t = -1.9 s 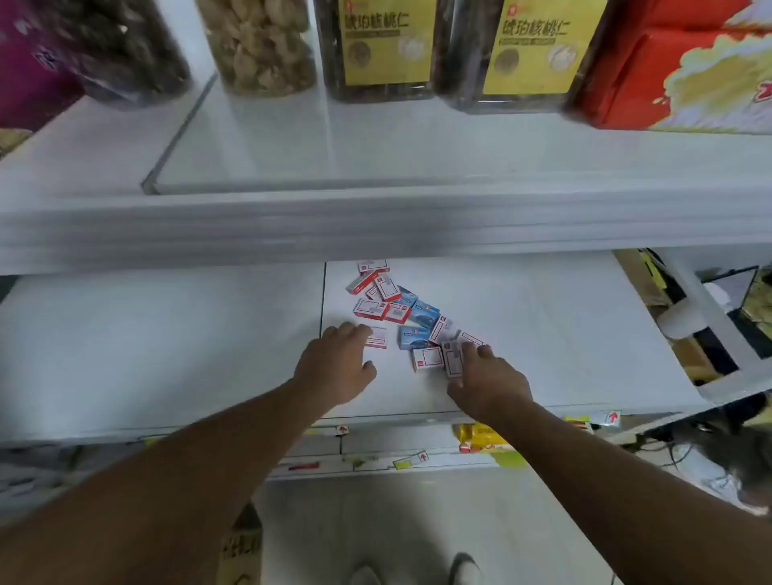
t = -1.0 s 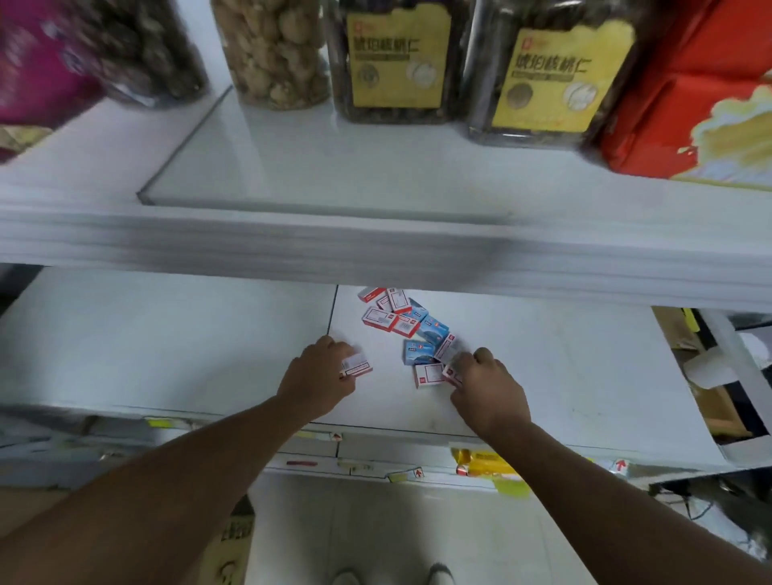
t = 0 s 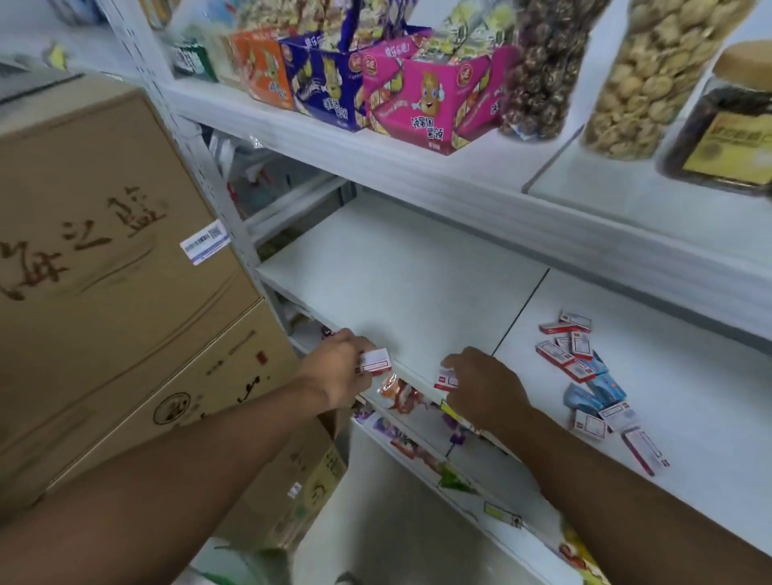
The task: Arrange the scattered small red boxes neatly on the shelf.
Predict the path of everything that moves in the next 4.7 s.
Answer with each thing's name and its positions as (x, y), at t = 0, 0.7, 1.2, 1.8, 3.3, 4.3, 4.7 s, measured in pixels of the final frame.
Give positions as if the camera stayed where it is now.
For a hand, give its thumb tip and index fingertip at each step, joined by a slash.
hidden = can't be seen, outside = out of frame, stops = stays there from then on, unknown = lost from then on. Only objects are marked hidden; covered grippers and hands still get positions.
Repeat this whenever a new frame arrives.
small red and white box: (374, 361) (404, 358) (442, 342) (457, 341) (453, 336) (473, 314) (473, 316)
small red and white box: (448, 379) (461, 392) (476, 390) (469, 390) (448, 366) (471, 329) (465, 327)
left hand: (369, 375)/(377, 353) (398, 366)/(408, 343) (436, 347)/(446, 330) (449, 344)/(462, 332) (432, 327)/(440, 334) (457, 289)/(467, 302) (442, 301)/(439, 317)
right hand: (448, 388)/(446, 361) (450, 401)/(455, 379) (476, 394)/(478, 371) (463, 388)/(467, 368) (465, 351)/(468, 341) (489, 309)/(475, 310) (476, 318)/(479, 322)

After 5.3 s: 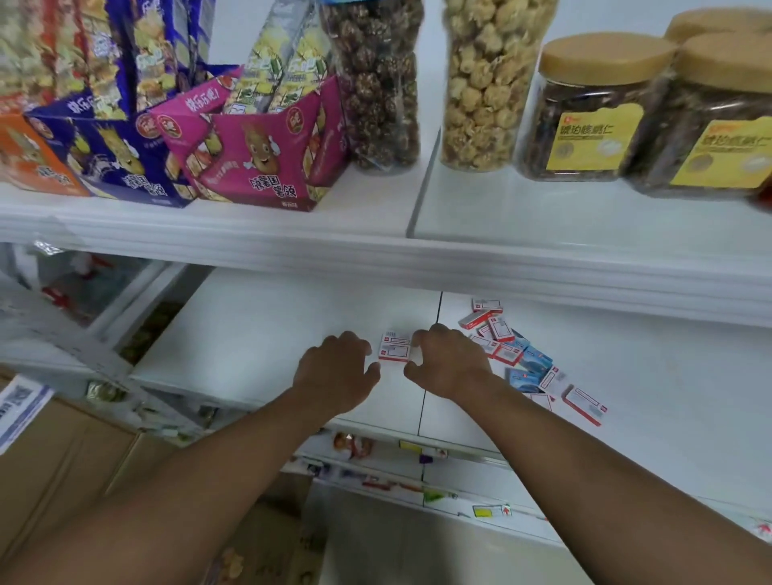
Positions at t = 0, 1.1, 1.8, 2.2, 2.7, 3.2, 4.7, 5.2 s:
small red and white box: (554, 381) (554, 381) (554, 381) (554, 381) (554, 381) (554, 381) (564, 380) (580, 396)
small red and white box: (585, 404) (585, 404) (585, 404) (585, 404) (585, 404) (585, 404) (624, 412) (651, 424)
left hand: (379, 358)/(368, 346) (473, 480)/(457, 445) (657, 559)/(611, 504) (689, 584)/(635, 518) (631, 489)/(599, 451) (575, 454)/(551, 414) (571, 393)/(554, 374) (577, 404)/(563, 383)
right hand: (408, 364)/(415, 343) (503, 514)/(521, 475) outside/(755, 550) outside (732, 565)/(711, 483) (657, 489)/(649, 438) (636, 425)/(637, 410) (659, 433)/(658, 416)

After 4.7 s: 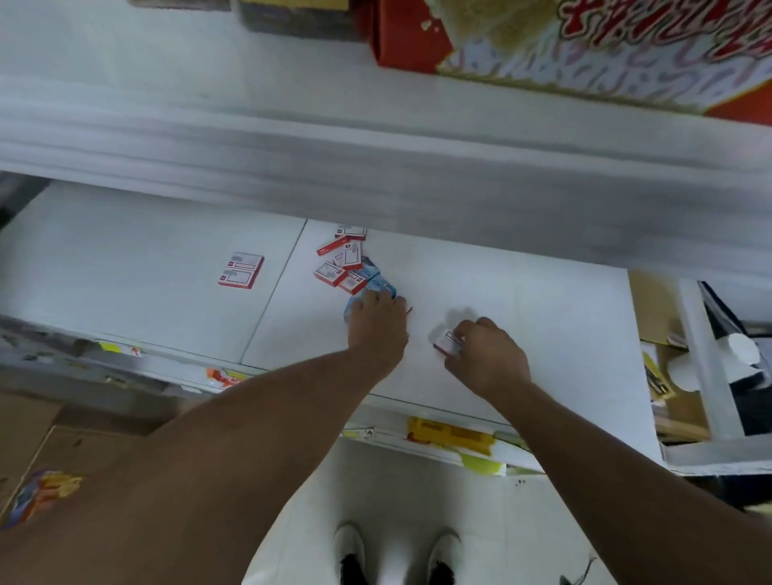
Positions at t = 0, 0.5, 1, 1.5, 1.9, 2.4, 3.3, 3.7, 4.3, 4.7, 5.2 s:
small red and white box: (405, 310) (420, 327) (398, 344) (210, 414) (17, 534) outside outside outside (46, 391) (121, 345) (173, 315)
small red and white box: (448, 343) (465, 354) (450, 355) (283, 388) (122, 474) outside (17, 459) (83, 403) (125, 378) (186, 351) (228, 340)
left hand: (402, 323)/(391, 304) (410, 334)/(400, 313) (390, 359)/(388, 332) (193, 446)/(191, 402) (1, 581)/outside outside outside outside (44, 404)/(52, 381) (121, 357)/(126, 330) (167, 323)/(172, 306)
right hand: (449, 355)/(458, 340) (462, 362)/(471, 347) (456, 366)/(449, 341) (287, 400)/(274, 369) (136, 489)/(113, 458) outside (37, 461)/(15, 436) (95, 416)/(74, 385) (128, 393)/(129, 374) (193, 364)/(190, 343) (234, 351)/(232, 330)

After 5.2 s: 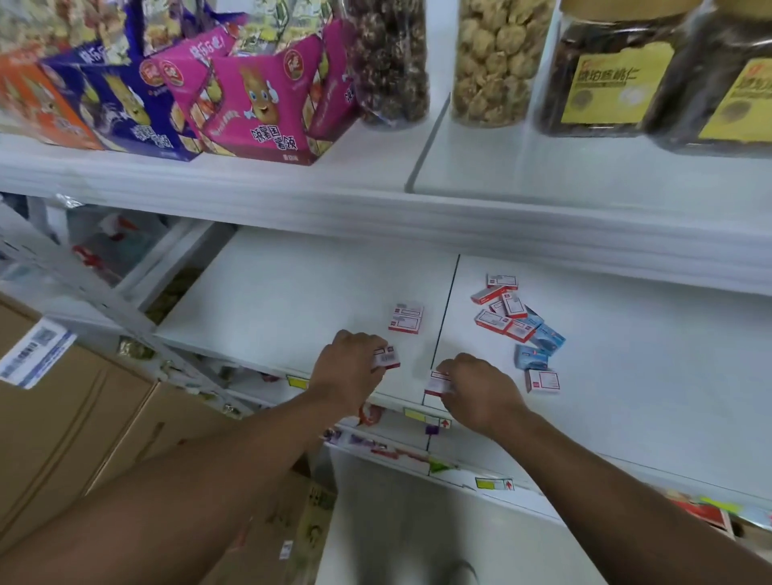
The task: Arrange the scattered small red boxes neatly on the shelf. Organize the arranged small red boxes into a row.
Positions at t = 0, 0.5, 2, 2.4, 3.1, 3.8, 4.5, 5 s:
small red and white box: (386, 357) (402, 344) (391, 343) (391, 343) (403, 319) (409, 312) stops
small red and white box: (438, 382) (452, 373) (394, 370) (396, 369) (404, 334) (406, 325) stops
left hand: (383, 364)/(382, 349) (399, 349)/(403, 326) (360, 371)/(366, 356) (365, 351)/(379, 352) (378, 307)/(399, 312) (381, 312)/(378, 306) (377, 327)/(371, 308) (395, 365)/(381, 344)
right hand: (447, 393)/(438, 373) (451, 376)/(448, 362) (396, 369)/(402, 358) (405, 358)/(406, 351) (410, 317)/(410, 314) (403, 315)/(412, 307) (430, 334)/(436, 317) (447, 377)/(458, 353)

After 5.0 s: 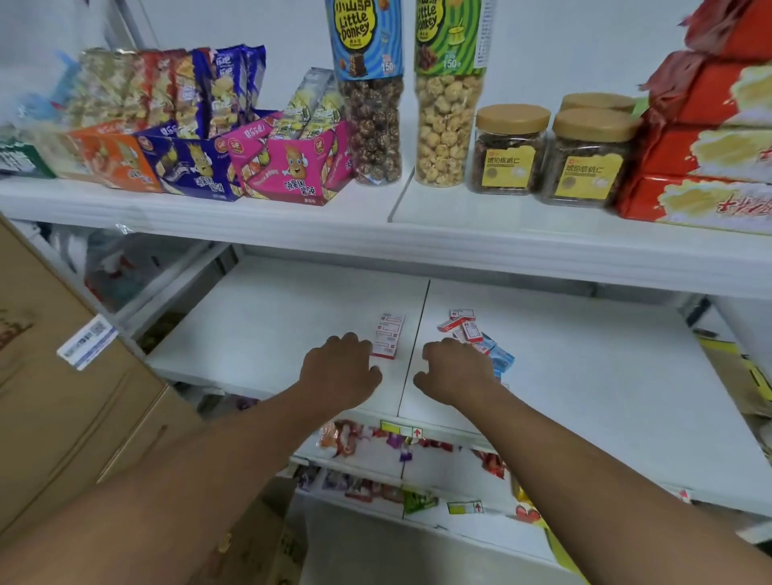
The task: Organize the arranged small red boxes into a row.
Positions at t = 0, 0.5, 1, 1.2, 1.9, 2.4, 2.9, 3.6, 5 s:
small red and white box: (477, 351) (477, 351) (477, 351) (477, 351) (477, 351) (477, 351) (477, 351) (473, 353) (494, 356)
left hand: (376, 363)/(365, 350) (402, 428)/(390, 409) (462, 444)/(444, 418) (497, 445)/(474, 417) (508, 439)/(485, 406) (469, 381)/(457, 362) (455, 375)/(447, 356) (452, 376)/(443, 356) (443, 357)/(440, 341)
right hand: (418, 372)/(426, 356) (452, 444)/(460, 420) (531, 460)/(534, 435) (577, 462)/(575, 428) (578, 447)/(568, 418) (526, 395)/(525, 372) (500, 381)/(497, 362) (478, 357)/(482, 353) (503, 359)/(498, 344)

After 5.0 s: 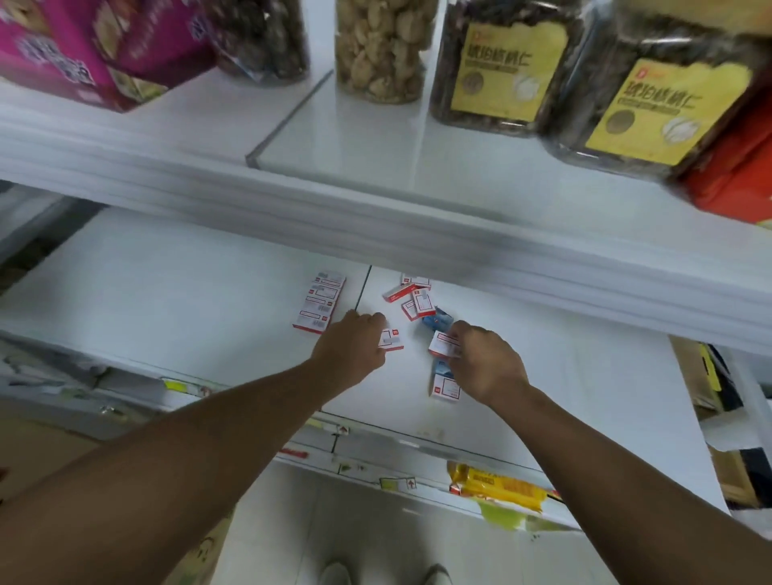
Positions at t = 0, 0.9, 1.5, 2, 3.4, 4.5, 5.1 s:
small red and white box: (388, 339) (276, 480) outside outside (283, 356) (288, 343) (288, 343)
small red and white box: (444, 345) (348, 417) (194, 539) (177, 565) (344, 382) (281, 372) (275, 368)
left hand: (381, 345)/(380, 322) (284, 509)/(259, 475) outside outside (275, 364)/(282, 341) (236, 380)/(240, 356) (249, 367)/(251, 355)
right hand: (454, 356)/(450, 334) (369, 430)/(347, 408) (229, 547)/(177, 520) (205, 577)/(169, 547) (358, 394)/(349, 378) (287, 383)/(291, 355) (306, 367)/(309, 361)

